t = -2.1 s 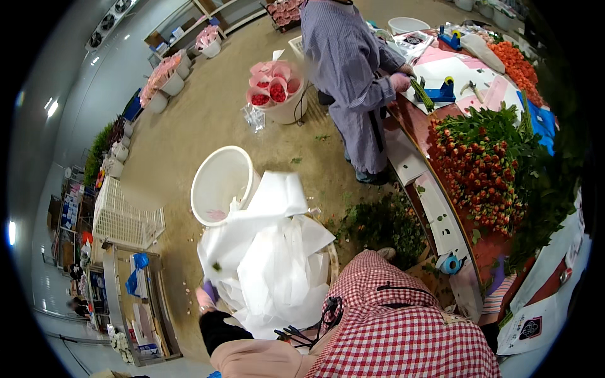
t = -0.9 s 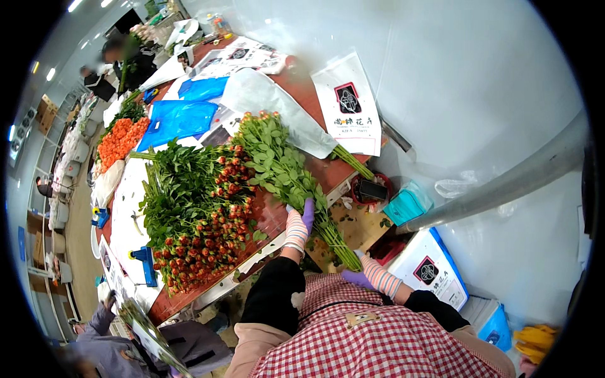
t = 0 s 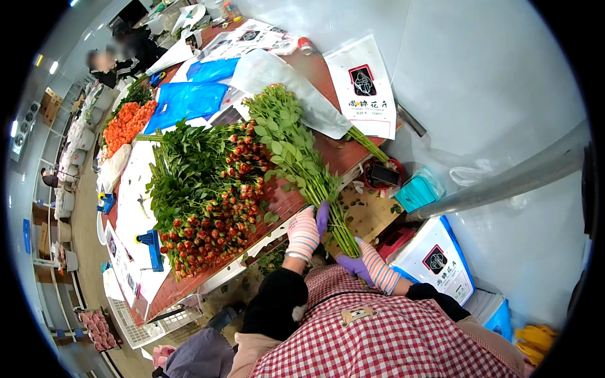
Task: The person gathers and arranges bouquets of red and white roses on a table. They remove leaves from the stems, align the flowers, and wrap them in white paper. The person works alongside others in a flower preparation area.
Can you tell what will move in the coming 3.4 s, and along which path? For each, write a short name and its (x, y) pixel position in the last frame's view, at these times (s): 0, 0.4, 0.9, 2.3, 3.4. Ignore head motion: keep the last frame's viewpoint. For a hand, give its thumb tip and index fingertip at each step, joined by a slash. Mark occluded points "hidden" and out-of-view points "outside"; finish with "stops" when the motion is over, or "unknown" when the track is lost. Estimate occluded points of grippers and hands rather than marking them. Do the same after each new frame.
bunch of orange-red spray roses: (298, 159) (302, 159) (311, 162) (297, 154) (302, 157)
left hand: (319, 216)/(313, 212) (301, 245)/(294, 228) (325, 226)/(328, 216) (294, 198)/(298, 194) (326, 224)/(321, 222)
right hand: (339, 257)/(340, 247) (350, 258)/(344, 253) (365, 261)/(347, 262) (365, 258)/(356, 250) (346, 262)/(353, 250)

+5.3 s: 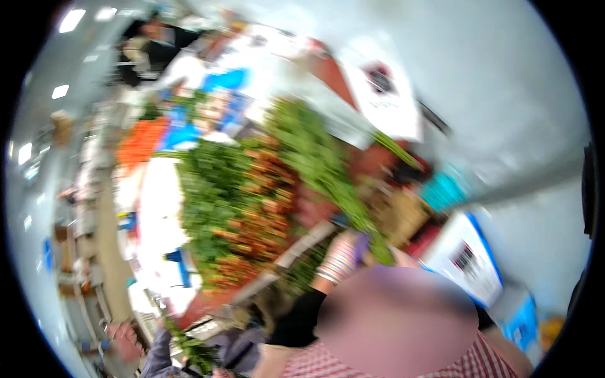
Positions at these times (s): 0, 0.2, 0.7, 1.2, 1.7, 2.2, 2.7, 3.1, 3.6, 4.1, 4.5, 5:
bunch of orange-red spray roses: (317, 161) (290, 133) (282, 109) (305, 145) (303, 152) (298, 152) (300, 154) (299, 154) (313, 149) (264, 114) (157, 257) (126, 261)
left hand: (351, 236)/(356, 235) (345, 229)/(349, 226) (346, 240)/(340, 239) (362, 233)/(358, 235) (368, 249)/(365, 244) (332, 251)/(327, 231) (378, 251)/(383, 245) (320, 191)/(320, 193) (338, 251)/(340, 239) (269, 234)/(259, 214) (154, 299)/(142, 267) (133, 247)/(129, 237)
right hand: (369, 267)/(366, 255) (361, 255)/(358, 246) (353, 239)/(353, 231) (365, 250)/(365, 244) (371, 258)/(372, 255) (375, 251)/(386, 235) (386, 251)/(394, 236) (380, 257)/(393, 241) (389, 246)/(394, 228) (420, 251)/(418, 224) (388, 228)/(397, 188) (388, 228)/(388, 201)

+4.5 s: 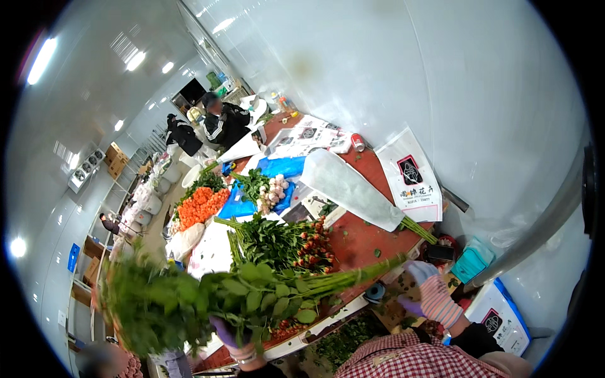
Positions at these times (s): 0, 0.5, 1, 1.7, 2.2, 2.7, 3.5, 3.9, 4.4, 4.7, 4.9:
bunch of orange-red spray roses: (222, 298) (188, 295) (244, 263) stops
bunch of orange-red spray roses: (357, 194) (357, 194) (357, 194) (357, 194) (367, 176) (368, 188) (378, 192) (363, 202) (316, 231) (374, 292) (358, 306)
white paper bouquet wrapper: (350, 189) (350, 189) (350, 189) (350, 189) (355, 200) (356, 205) (362, 204) (307, 189) (272, 207) (253, 235) (243, 263)
left hand: (218, 318)/(215, 296) (204, 285)/(202, 278) (353, 318)/(354, 313) (335, 355)/(332, 350) (337, 351)/(335, 346) (337, 349)/(338, 343) (346, 344)/(346, 338) (386, 285)/(378, 281) (377, 281)/(375, 290) (129, 269)/(135, 277) (118, 279)/(125, 276)
right hand: (404, 295)/(411, 265) (410, 298)/(412, 277) (415, 294)/(419, 278) (422, 253)/(432, 233) (404, 299)/(413, 287) (396, 298)/(406, 291) (411, 284)/(415, 282) (411, 292)/(417, 280) (404, 297)/(408, 285) (450, 304)/(452, 299) (455, 309)/(458, 303)

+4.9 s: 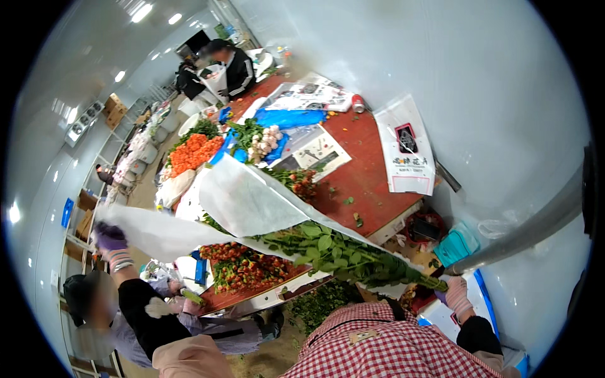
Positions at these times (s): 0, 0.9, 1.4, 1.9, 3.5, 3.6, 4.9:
bunch of orange-red spray roses: (321, 248) (275, 211) (328, 193) (336, 199) (341, 197) (342, 196) (355, 205)
white paper bouquet wrapper: (227, 210) (147, 356) hidden hidden hidden hidden hidden
left hand: (101, 222)/(108, 218) outside/(145, 376) outside (267, 327)/(257, 318) (363, 255)/(358, 236) (369, 248)/(361, 230) (357, 248)/(358, 246)
right hand: (432, 290)/(436, 284) (395, 282)/(395, 274) (342, 257)/(344, 262) (358, 279)/(357, 285) (368, 289)/(381, 281) (367, 288)/(382, 280) (382, 285)/(383, 291)

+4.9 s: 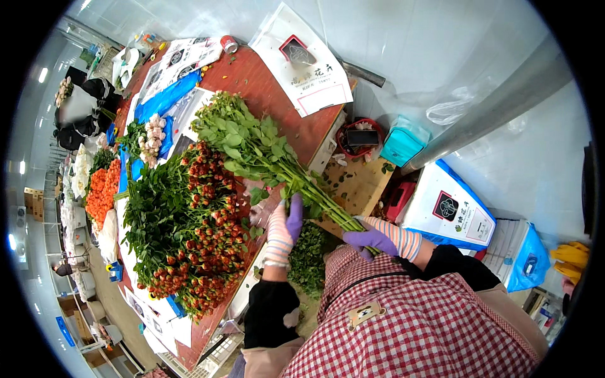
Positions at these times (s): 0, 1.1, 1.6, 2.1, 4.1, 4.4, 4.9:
bunch of orange-red spray roses: (265, 156) (293, 138) (289, 142) (304, 134) (219, 113) (145, 239) (137, 267)
left hand: (294, 201)/(295, 197) (312, 278)/(310, 263) (299, 177)/(297, 172) (310, 212)/(308, 201) (246, 282)/(231, 266) (185, 293)/(157, 279) (147, 266)/(151, 262)
right hand: (346, 235)/(351, 239) (380, 227)/(354, 238) (357, 240)/(359, 242) (367, 231)/(356, 237) (398, 210)/(395, 198) (381, 161)/(376, 127) (331, 145)/(328, 112)

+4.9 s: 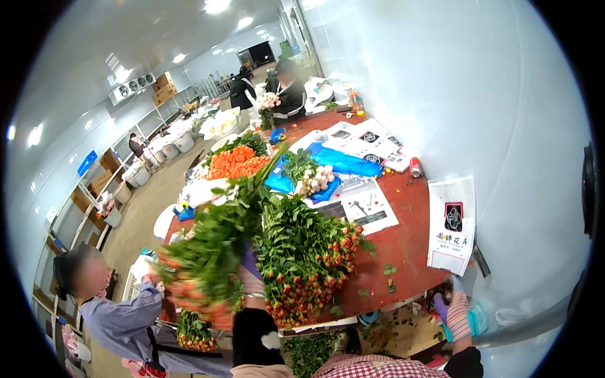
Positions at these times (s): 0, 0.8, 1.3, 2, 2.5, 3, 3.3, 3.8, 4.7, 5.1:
bunch of orange-red spray roses: (222, 241) (322, 267) stops
bunch of pale pink roses: (308, 172) (308, 172) (305, 175) (307, 171) (346, 169) (370, 266) (377, 249) (400, 238) (413, 247) (402, 242)
left hand: (250, 258)/(252, 258) (298, 172)/(283, 167) (306, 177)/(288, 182) (297, 167)/(295, 165) (318, 171)/(317, 147) (356, 256)/(387, 206) (420, 189)/(430, 191) (395, 296)/(406, 286) (395, 328)/(398, 319) (399, 334)/(402, 327)
right hand: (437, 297)/(450, 277) (393, 266)/(404, 253) (393, 271)/(405, 258) (392, 265)/(403, 255) (433, 225)/(449, 205) (478, 268)/(483, 242) (441, 336)/(447, 328) (409, 322)/(401, 325) (400, 336)/(390, 337) (383, 342)/(392, 339)

